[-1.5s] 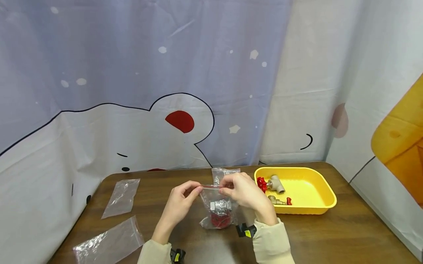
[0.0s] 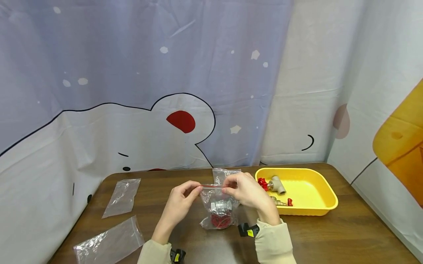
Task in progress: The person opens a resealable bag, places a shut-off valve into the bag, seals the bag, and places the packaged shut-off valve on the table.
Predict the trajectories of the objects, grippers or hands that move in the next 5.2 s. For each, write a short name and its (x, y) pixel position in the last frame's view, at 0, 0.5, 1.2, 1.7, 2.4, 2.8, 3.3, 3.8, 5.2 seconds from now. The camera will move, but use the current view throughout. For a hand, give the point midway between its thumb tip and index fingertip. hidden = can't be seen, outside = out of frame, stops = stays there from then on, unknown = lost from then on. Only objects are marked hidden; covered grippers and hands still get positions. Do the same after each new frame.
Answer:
right hand: (223, 191) (225, 191) (223, 190) (222, 189) (227, 191) (228, 190) (229, 190) (231, 190) (236, 191)

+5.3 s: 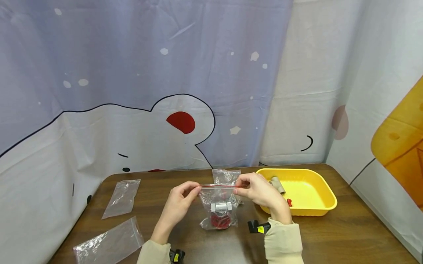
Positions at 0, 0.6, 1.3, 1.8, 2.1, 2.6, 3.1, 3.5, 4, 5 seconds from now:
clear zip bag containing a silver valve: (219, 209) (219, 209) (219, 209) (219, 208) (219, 208) (219, 208) (220, 208) (220, 208) (219, 207) (197, 190)
left hand: (201, 188) (201, 188) (201, 188) (201, 188) (201, 188) (201, 186) (211, 197) (217, 207) (217, 205) (194, 185)
right hand: (235, 191) (237, 192) (237, 190) (240, 189) (239, 188) (239, 185) (229, 198) (228, 208) (223, 208) (200, 192)

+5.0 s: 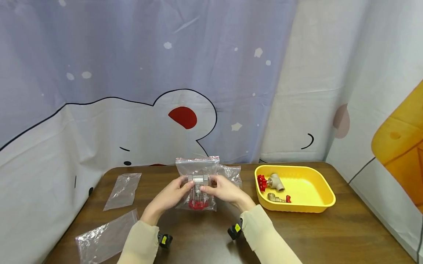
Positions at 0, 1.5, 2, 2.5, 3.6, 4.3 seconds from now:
large clear resealable bag: (109, 237) (109, 237) (109, 237) (109, 237) (115, 244) (143, 231)
left hand: (195, 180) (188, 177) (181, 179) (156, 186) (140, 221) (162, 208)
right hand: (200, 187) (196, 177) (198, 179) (202, 176) (180, 202) (170, 206)

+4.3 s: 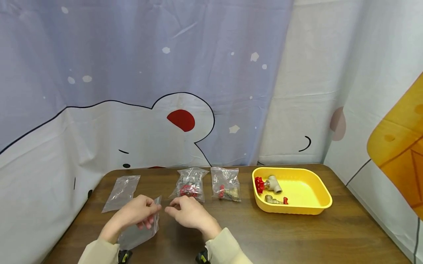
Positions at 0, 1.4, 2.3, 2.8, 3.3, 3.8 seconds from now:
large clear resealable bag: (137, 229) (188, 208) (197, 202) (201, 204) (210, 201) (216, 201)
left hand: (159, 210) (198, 191) (197, 192) (202, 192) stops
right hand: (168, 208) (196, 191) (217, 191) (226, 190) stops

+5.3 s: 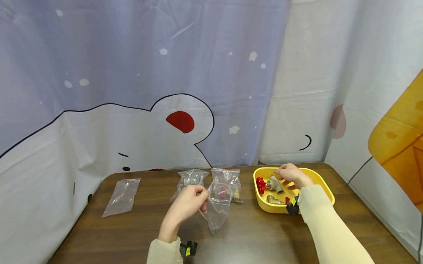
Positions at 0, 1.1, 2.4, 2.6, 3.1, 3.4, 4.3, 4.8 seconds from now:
beige shut-off valve with red handwheel: (270, 185) (270, 184) (260, 163) (249, 167) (224, 186) (224, 186) (221, 197) (221, 198)
left hand: (207, 196) (205, 196) (207, 196) (207, 196) (208, 196) (208, 196) (214, 198) (217, 197)
right hand: (274, 173) (271, 179) (262, 155) (252, 159) (228, 178) (228, 179) (225, 187) (224, 186)

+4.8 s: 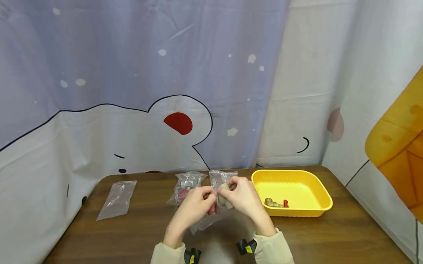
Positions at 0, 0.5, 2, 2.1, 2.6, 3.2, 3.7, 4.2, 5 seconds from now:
large clear resealable bag: (208, 213) (208, 211) (213, 209) (213, 208) (214, 208) (219, 209) (220, 212) stops
beige shut-off valve with red handwheel: (219, 200) (218, 200) (213, 212) (213, 212) (216, 212) (220, 214) (223, 216) stops
left hand: (215, 199) (215, 197) (203, 190) (200, 189) (201, 192) (204, 196) stops
right hand: (222, 189) (218, 188) (222, 198) (222, 198) (228, 198) (236, 195) (232, 193) (214, 192) (207, 197)

